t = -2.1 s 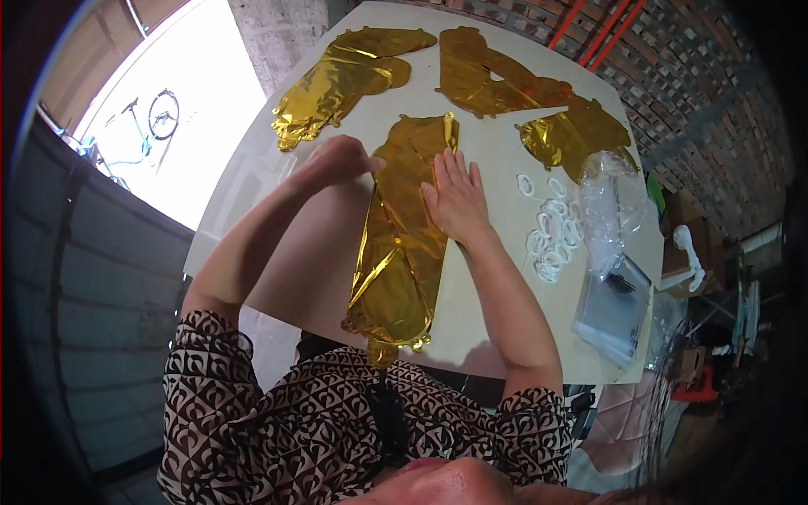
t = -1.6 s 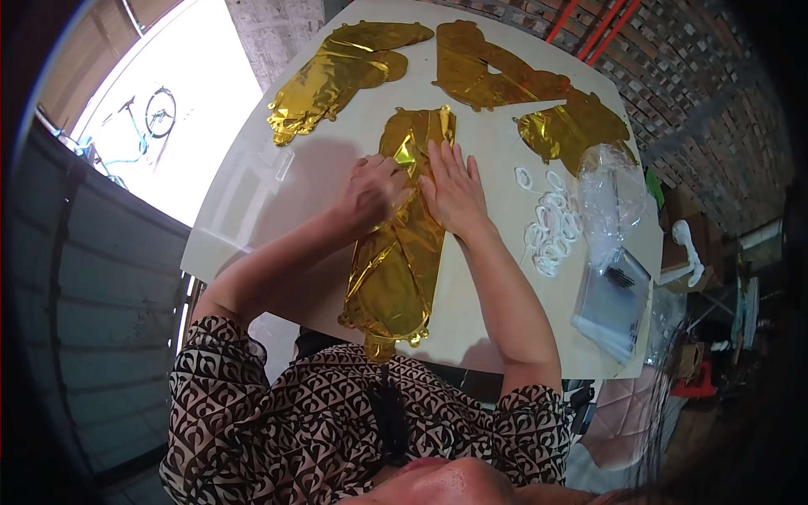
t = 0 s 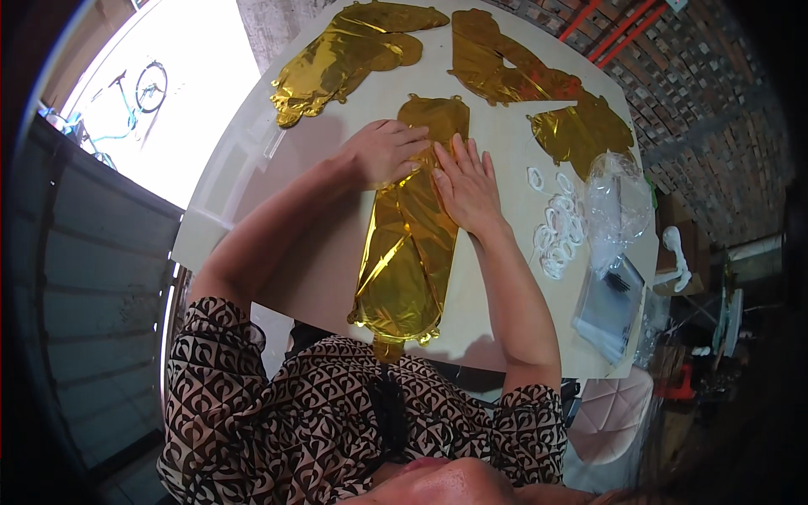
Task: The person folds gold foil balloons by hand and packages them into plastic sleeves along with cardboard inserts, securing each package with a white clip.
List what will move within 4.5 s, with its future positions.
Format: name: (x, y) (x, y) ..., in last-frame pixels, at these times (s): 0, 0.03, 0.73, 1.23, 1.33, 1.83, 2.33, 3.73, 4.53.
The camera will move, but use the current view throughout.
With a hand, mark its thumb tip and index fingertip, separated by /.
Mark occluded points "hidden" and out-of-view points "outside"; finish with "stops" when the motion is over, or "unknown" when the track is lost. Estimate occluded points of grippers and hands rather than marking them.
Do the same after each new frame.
gold foil balloon: (414, 221) (415, 221) (420, 218) (420, 225) (419, 225) (423, 223) (438, 156) stops
left hand: (410, 164)/(426, 137) (410, 165)/(426, 138) (417, 166)/(428, 140) (417, 164)/(427, 140) (418, 164)/(428, 140) (417, 166)/(427, 141) (411, 164)/(433, 147) (386, 143)/(382, 130) (398, 186)/(386, 159)
right hand: (438, 171)/(445, 138) (439, 172)/(444, 140) (470, 173)/(471, 144) (467, 229)/(442, 206) (461, 233)/(431, 210) (444, 254)/(415, 226) (471, 157)/(452, 169) (459, 188)/(477, 162) (461, 189)/(475, 164)

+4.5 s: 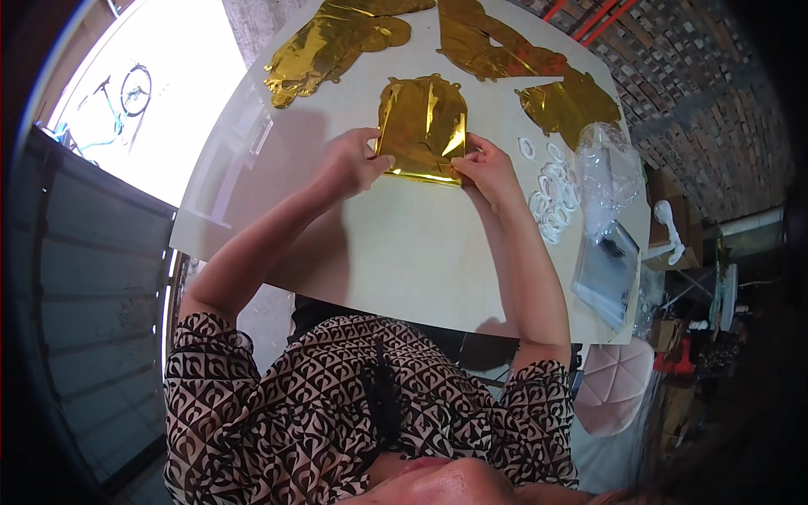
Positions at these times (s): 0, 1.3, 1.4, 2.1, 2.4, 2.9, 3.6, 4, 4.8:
left hand: (389, 161)/(375, 136) (419, 223)/(430, 177) (419, 224)/(430, 177) (429, 181)/(430, 141) unknown

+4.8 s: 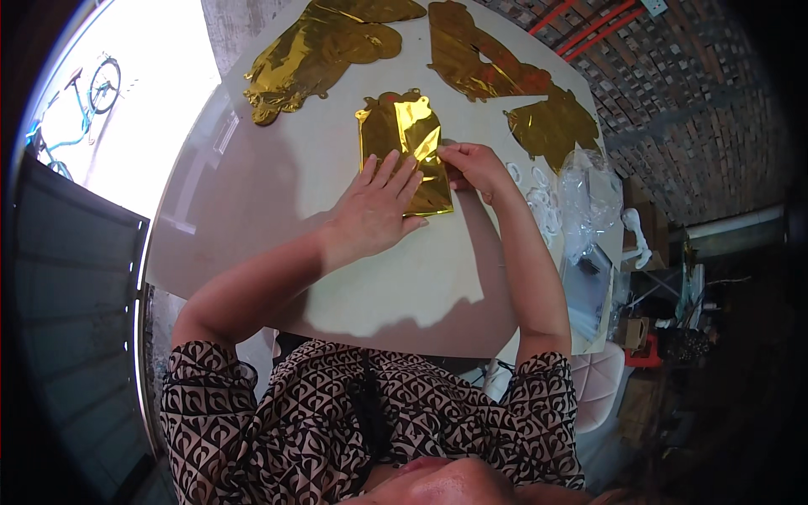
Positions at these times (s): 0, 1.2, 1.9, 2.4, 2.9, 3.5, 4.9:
left hand: (421, 221)/(416, 172) (422, 220)/(412, 166) (363, 208)/(359, 186) (378, 244)/(379, 204) (375, 254)/(378, 207) (378, 254)/(387, 214) (398, 201)/(395, 155)
right hand: (437, 149)/(436, 158) (454, 181)/(457, 173) (438, 184)/(440, 173) (436, 185)/(438, 173) (437, 192)/(450, 169) (419, 194)/(415, 153) (418, 151)/(409, 127)

